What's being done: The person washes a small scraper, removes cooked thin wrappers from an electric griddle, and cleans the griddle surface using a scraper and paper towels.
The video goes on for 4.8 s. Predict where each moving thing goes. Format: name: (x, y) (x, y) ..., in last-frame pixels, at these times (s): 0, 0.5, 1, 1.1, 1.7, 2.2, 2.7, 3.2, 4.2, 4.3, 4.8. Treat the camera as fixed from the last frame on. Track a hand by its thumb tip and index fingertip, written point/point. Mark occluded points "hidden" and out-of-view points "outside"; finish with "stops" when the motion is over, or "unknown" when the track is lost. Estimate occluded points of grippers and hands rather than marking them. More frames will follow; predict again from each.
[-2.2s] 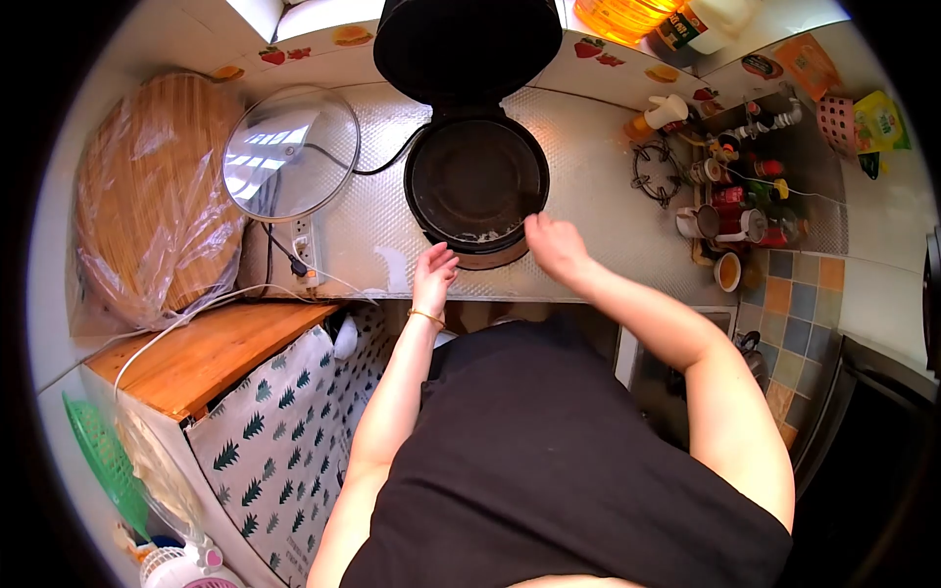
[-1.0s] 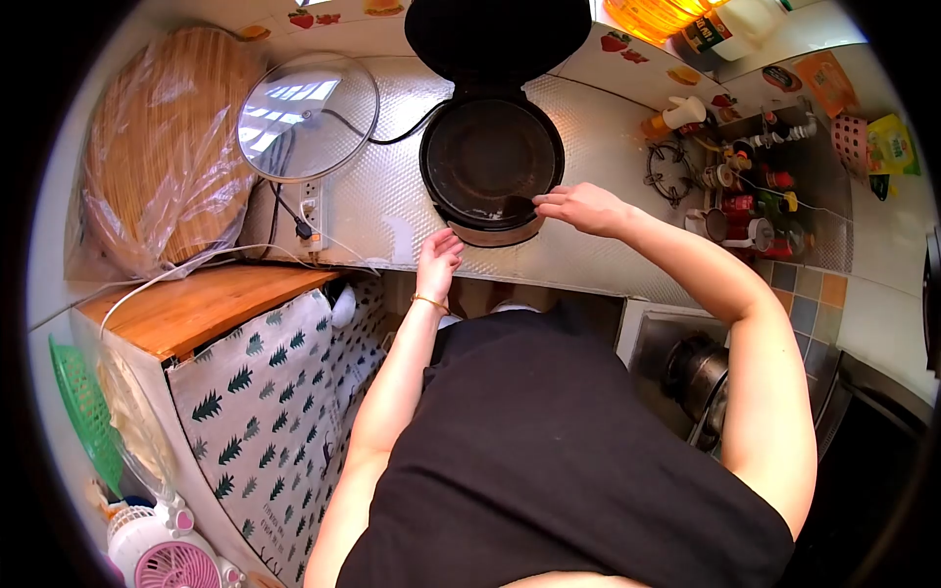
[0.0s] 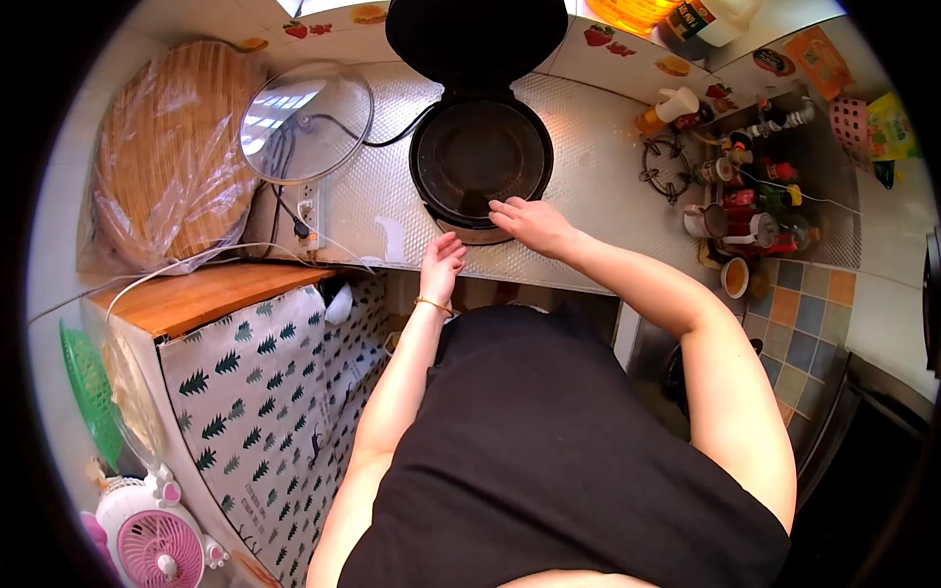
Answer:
metal scraper with wooden handle: (490, 207) (510, 214) (523, 171) (523, 171) (530, 179) (534, 184) (534, 184) hidden hidden hidden hidden
left hand: (457, 260)/(452, 233) (459, 259)/(453, 233) (464, 265)/(457, 237) (466, 268)/(459, 240) (491, 259)/(490, 227) (581, 309)/(602, 285) (588, 518)/(605, 515) outside outside outside outside
right hand: (514, 229)/(505, 219) (530, 237)/(523, 226) (546, 199)/(535, 178) (546, 203)/(535, 180) (561, 228)/(553, 192) (616, 366)/(658, 356) (572, 544)/(591, 552) outside outside outside outside

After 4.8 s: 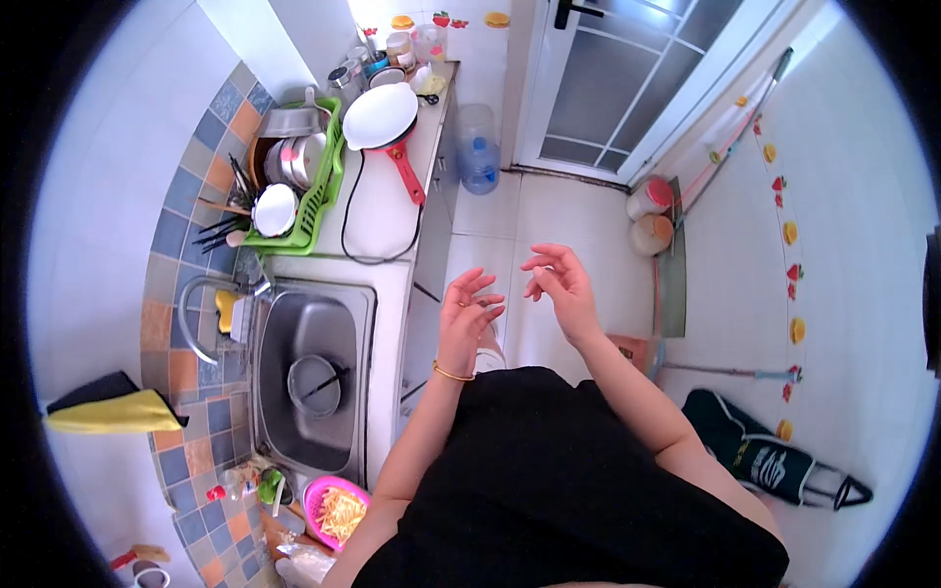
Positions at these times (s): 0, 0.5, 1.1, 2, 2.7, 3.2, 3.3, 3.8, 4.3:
white paper towel: hidden hidden hidden (419, 72) (435, 93) (422, 75) (414, 64) (426, 54) (418, 149)
left hand: (481, 305)/(478, 270) (447, 120)/(446, 105) (443, 82)/(434, 79) (455, 100)/(429, 104) (460, 105)/(440, 103) (454, 102)/(437, 107) (455, 102)/(438, 105) (431, 57)/(416, 61) (443, 148)/(400, 186)
right hand: (539, 270)/(536, 250) (474, 94)/(473, 82) (432, 69)/(419, 59) (424, 64)/(423, 62) (432, 88)/(428, 90) (431, 70)/(423, 70) (427, 58)/(420, 57) (421, 35)/(414, 32) (418, 145)/(390, 135)

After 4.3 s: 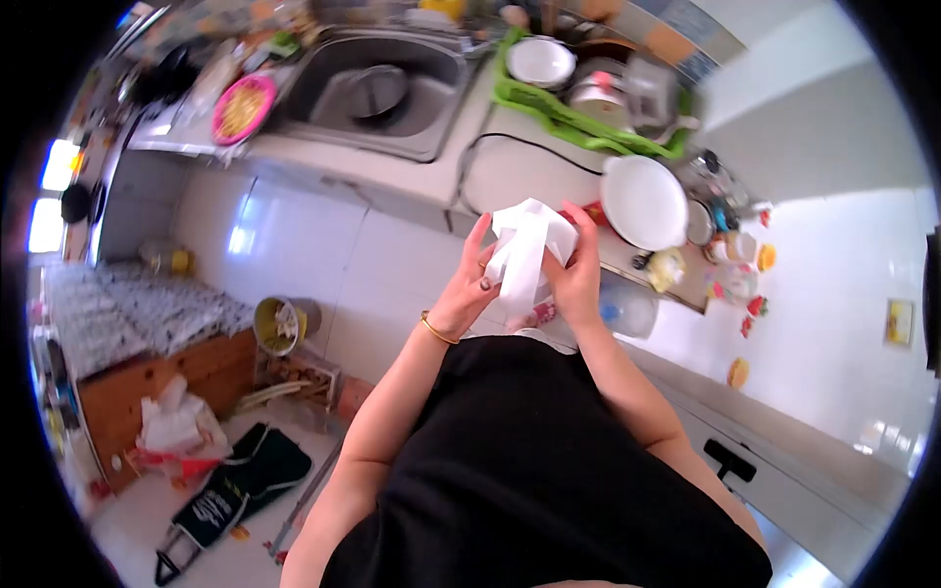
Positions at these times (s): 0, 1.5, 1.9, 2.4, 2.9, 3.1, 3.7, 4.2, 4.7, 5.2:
white paper towel: (526, 247) (237, 323) (293, 315) (309, 315) (282, 309) (252, 308) (156, 278) (122, 258) (114, 227) (113, 221)
gray trash bin with yellow liner: (284, 323) (284, 323) (284, 323) (285, 319) (254, 312) (225, 312) (142, 288) (115, 265) (107, 241) (108, 228)
left hand: (487, 285)/(487, 216) (243, 336)/(246, 338) (283, 345)/(285, 348) (296, 337)/(299, 339) (262, 337)/(265, 340) (233, 340)/(238, 342) (143, 319)/(151, 317) (111, 291)/(119, 291) (102, 260)/(108, 260) (103, 246)/(107, 247)
right hand: (537, 248)/(565, 211) (231, 314)/(234, 315) (281, 311)/(289, 306) (296, 307)/(305, 305) (270, 301)/(277, 301) (239, 299)/(246, 300) (145, 274)/(153, 278) (114, 253)/(120, 256) (107, 227)/(114, 226) (109, 219)/(114, 221)

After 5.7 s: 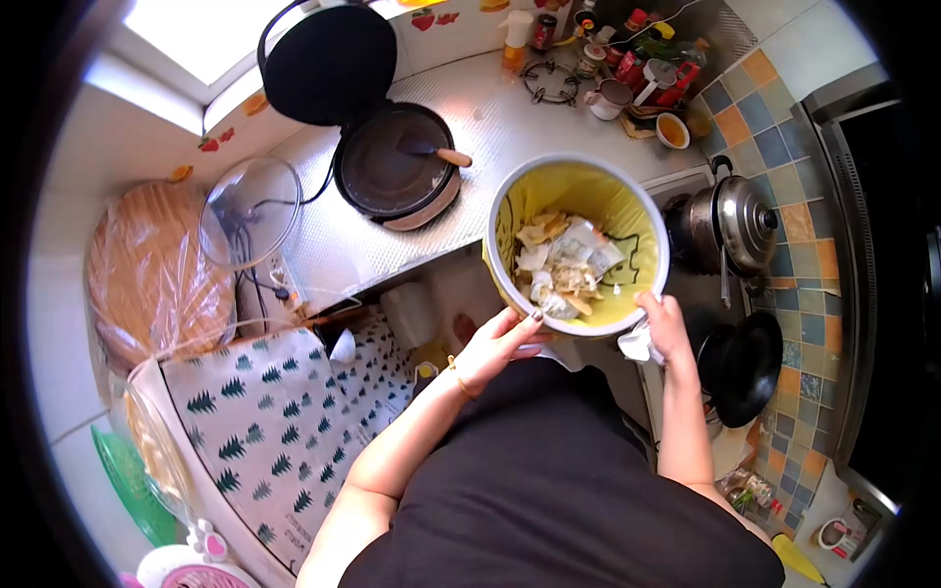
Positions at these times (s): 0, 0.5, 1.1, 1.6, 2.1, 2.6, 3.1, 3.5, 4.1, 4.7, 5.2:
metal scraper with wooden handle: (437, 151) (437, 151) (437, 151) (437, 151) (437, 151) (437, 151) (437, 151) (423, 163) (423, 152) (433, 165) (436, 174)
white paper towel: (638, 344) (624, 208) (609, 188) (496, 230) (455, 201) (445, 217) (402, 210) (379, 221) (367, 199) (393, 196) (405, 196)
gray trash bin with yellow liner: (576, 244) (570, 119) (556, 104) stops
left hand: (531, 314)/(539, 309) (533, 162)/(537, 161) (516, 142)/(522, 145) (428, 226)/(428, 216) (386, 241)/(367, 228) (366, 237)/(347, 224) (395, 222)/(383, 215) (378, 233)/(371, 225) (363, 211)/(360, 198) (392, 213)/(391, 202) (394, 204)/(397, 203)
right hand: (635, 294)/(623, 302) (627, 164)/(614, 175) (612, 138)/(602, 153) (482, 200)/(483, 200) (448, 177)/(451, 185) (438, 192)/(440, 200) (411, 208)/(414, 199) (423, 170)/(430, 155) (426, 140)/(423, 138) (430, 141)/(430, 144) (439, 153)/(437, 155)

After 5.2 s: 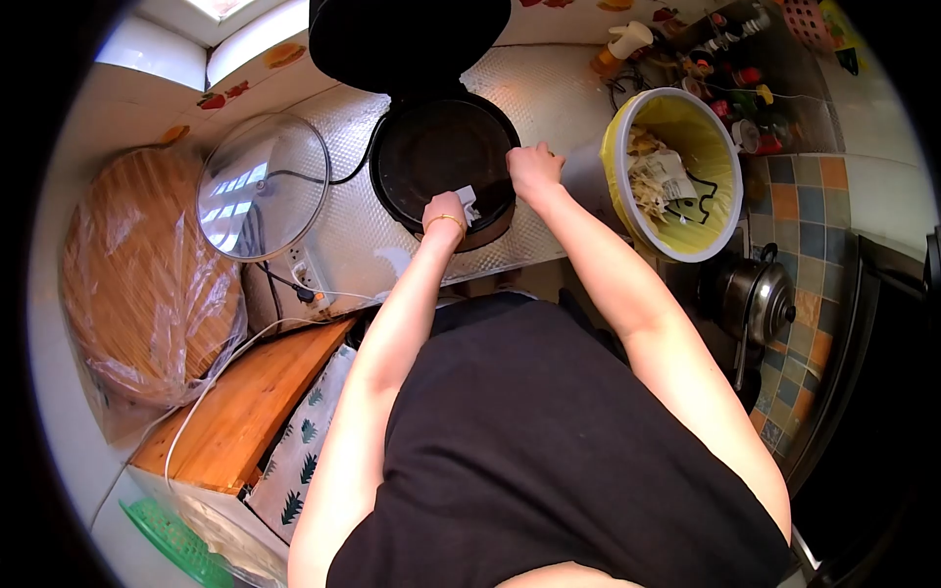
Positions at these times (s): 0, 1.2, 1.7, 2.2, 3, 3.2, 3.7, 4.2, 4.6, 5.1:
metal scraper with wooden handle: (506, 187) (520, 233) (709, 225) (735, 223) (730, 234) (729, 237) (729, 234) (707, 222) (704, 238) (708, 243)
white paper towel: (466, 204) (451, 204) (707, 167) (722, 148) (723, 170) (727, 162) (712, 157) (769, 246) (722, 153) (737, 183)
left hand: (454, 212)/(454, 208) (431, 225)/(440, 207) (685, 174)/(695, 163) (706, 165)/(718, 149) (703, 180)/(719, 168) (711, 174)/(729, 158) (689, 173)/(708, 158) (738, 243)/(768, 236) (696, 157)/(720, 143) (716, 198)/(732, 193)
right hand: (520, 170)/(516, 170) (554, 256)/(550, 236) (742, 271)/(749, 251) (763, 265)/(775, 252) (763, 279)/(773, 264) (761, 277)/(770, 263) (765, 278)/(774, 264) (753, 265)/(738, 259) (750, 277)/(730, 271) (752, 274)/(733, 269)

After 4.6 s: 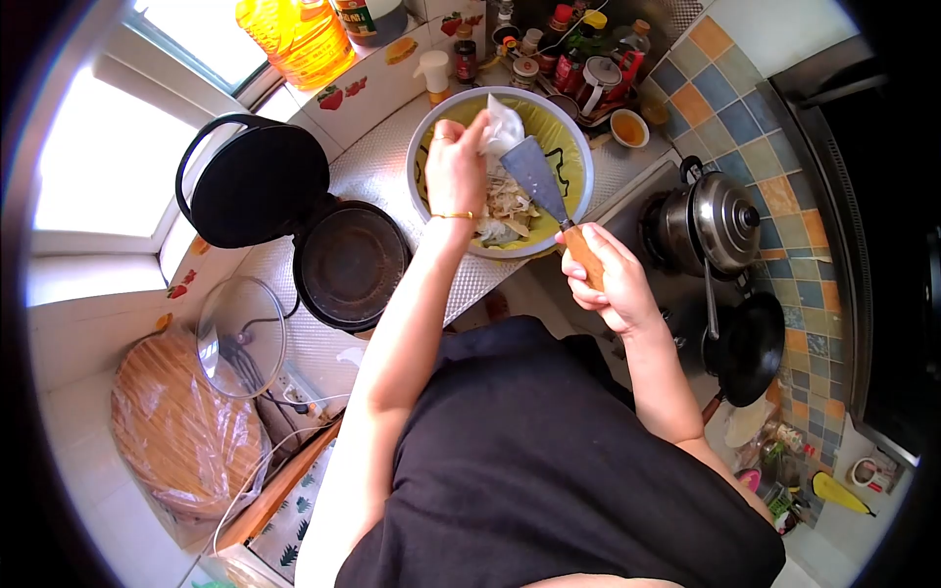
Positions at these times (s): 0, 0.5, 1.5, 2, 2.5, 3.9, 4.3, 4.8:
metal scraper with wooden handle: (559, 213) (569, 214) (469, 239) (351, 269) (351, 277) (320, 258) (318, 272) (348, 315)
white paper towel: (501, 128) (525, 145) (358, 199) (331, 322) (321, 321) (301, 255) (300, 271) (326, 314)
left hand: (479, 152)/(488, 122) (516, 175)/(523, 160) (359, 220)/(342, 195) (324, 330)/(314, 318) (320, 328)/(309, 316) (313, 289)/(296, 276) (313, 350)/(296, 338) (323, 362)/(306, 349)
right hand: (594, 228)/(564, 238) (597, 223)/(570, 234) (507, 249)/(484, 255) (358, 269)/(354, 258) (360, 281)/(358, 272) (336, 270)/(329, 257) (331, 288)/(328, 275) (366, 320)/(357, 311)

